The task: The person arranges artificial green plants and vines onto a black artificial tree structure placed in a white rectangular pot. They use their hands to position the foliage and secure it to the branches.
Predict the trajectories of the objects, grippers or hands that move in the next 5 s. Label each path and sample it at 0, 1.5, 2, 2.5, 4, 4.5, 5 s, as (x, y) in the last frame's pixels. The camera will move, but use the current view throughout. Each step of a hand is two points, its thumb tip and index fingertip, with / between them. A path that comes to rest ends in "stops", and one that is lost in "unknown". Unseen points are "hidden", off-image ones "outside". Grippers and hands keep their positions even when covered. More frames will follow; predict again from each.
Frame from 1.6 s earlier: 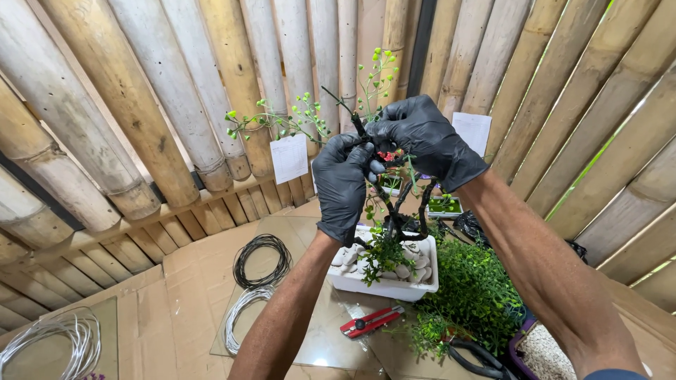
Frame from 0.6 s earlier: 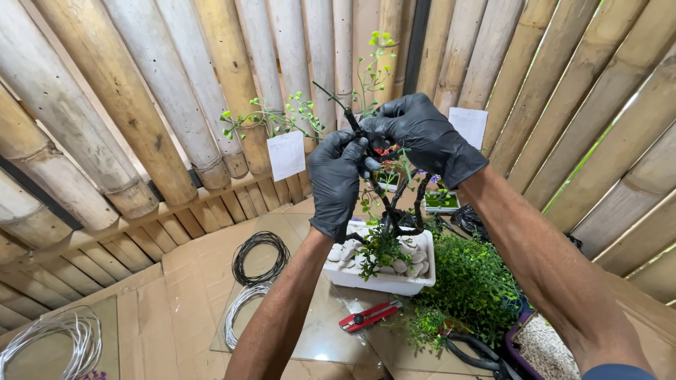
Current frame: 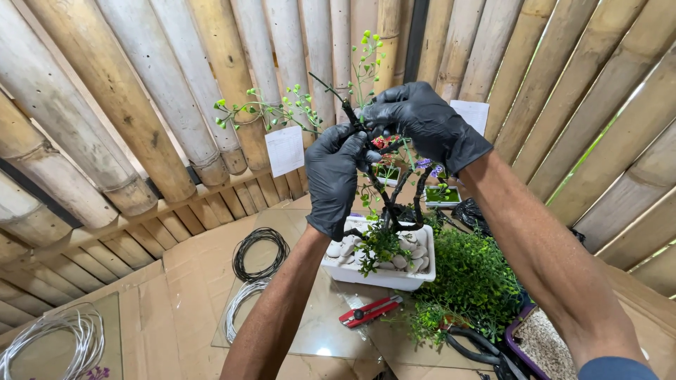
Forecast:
small green sprig with yellow-green leaves: (365, 65) (375, 73) (362, 76) (362, 76) (358, 75) (360, 70) (356, 78)
left hand: (362, 130)/(359, 119) (365, 129)/(365, 121) (359, 136)/(356, 123) (329, 185)/(324, 162) (317, 339)/(321, 333) stops
right hand: (364, 112)/(367, 116) (360, 119)/(368, 127) (393, 113)/(388, 110) (485, 230)/(481, 224) (369, 114)/(363, 114) (368, 116)/(360, 113) (366, 119)/(361, 120)

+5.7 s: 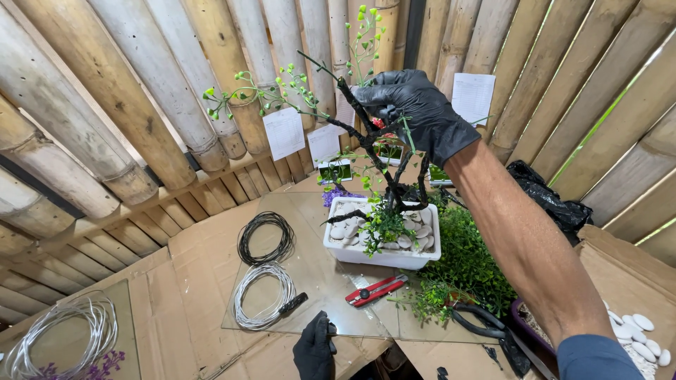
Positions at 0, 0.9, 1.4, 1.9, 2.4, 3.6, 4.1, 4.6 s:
long green sprig with round leaves: hidden hidden hidden hidden (511, 248) (416, 316) (382, 315) (342, 314)
left hand: (322, 322)/(323, 314) (326, 322)/(329, 316) (330, 321)/(334, 315) (334, 321)/(337, 316) (333, 324)/(336, 318) (409, 344)/(411, 335) unknown
right hand: (359, 94)/(352, 94) (440, 107)/(437, 93) (516, 246)/(514, 237) (539, 253)/(545, 260) (504, 250)/(503, 254) (419, 346)/(421, 313) unknown

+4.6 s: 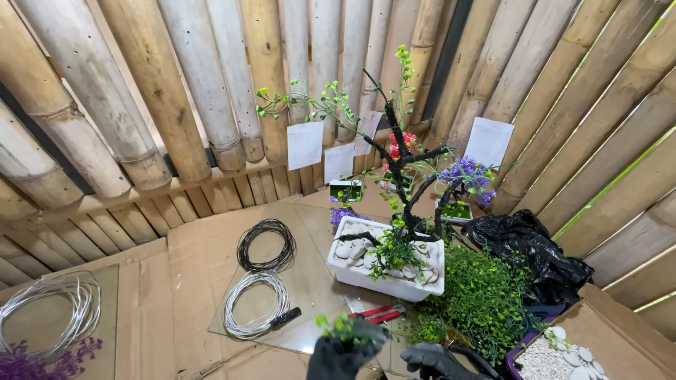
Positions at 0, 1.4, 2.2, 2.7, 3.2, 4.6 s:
long green sprig with round leaves: (346, 329) (285, 21) (286, 22) (286, 17) (284, 27) (285, 29)
left hand: (374, 332)/(377, 329) (342, 57)/(341, 48) (347, 64)/(343, 55) (354, 66)/(347, 54) (356, 69)/(344, 56) (355, 78)/(337, 57)
right hand: outside/(407, 351) (367, 83)/(370, 78) (362, 80)/(371, 81) (364, 79)/(373, 76) (361, 77)/(367, 76) (364, 80)/(364, 77)

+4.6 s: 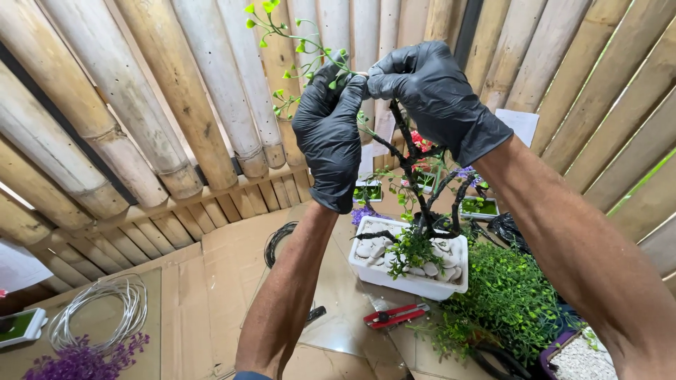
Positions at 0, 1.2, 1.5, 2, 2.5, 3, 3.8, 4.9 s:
long green sprig with round leaves: (296, 41) (295, 60) stops
branching green sprig with round leaves: hidden hidden hidden hidden hidden hidden (557, 302) (583, 285)
left hand: (358, 81)/(340, 63) (359, 90)/(347, 69) (347, 121)/(332, 95) (339, 292)/(339, 278) (329, 343)/(333, 345) (335, 350)/(333, 346) (337, 351)/(334, 345) (432, 350)/(425, 316)
right hand: (367, 82)/(368, 79) (381, 84)/(381, 82) (438, 62)/(431, 62) (537, 284)/(533, 277) (507, 354)/(519, 339) (513, 338)/(522, 321) (572, 317)/(575, 312) (626, 312)/(623, 309)

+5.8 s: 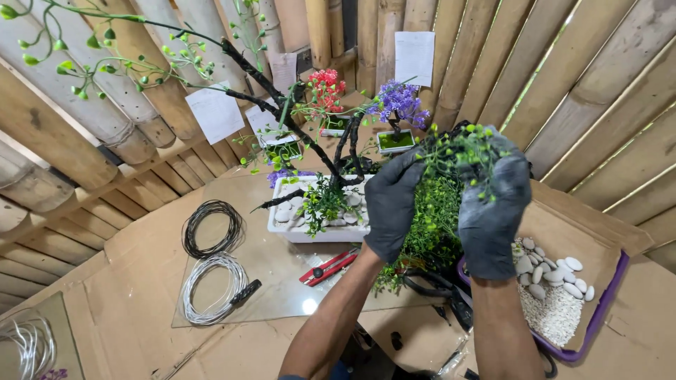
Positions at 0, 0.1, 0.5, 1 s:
branching green sprig with round leaves: (465, 154) (468, 134) (414, 127) (397, 127)
left hand: (425, 162)/(418, 148) (437, 160)/(428, 143) (400, 152)/(397, 141) (387, 161)/(387, 153)
right hand: (492, 148)/(508, 136) (437, 161)/(466, 139) (446, 204)/(451, 191) (451, 184)/(463, 159)

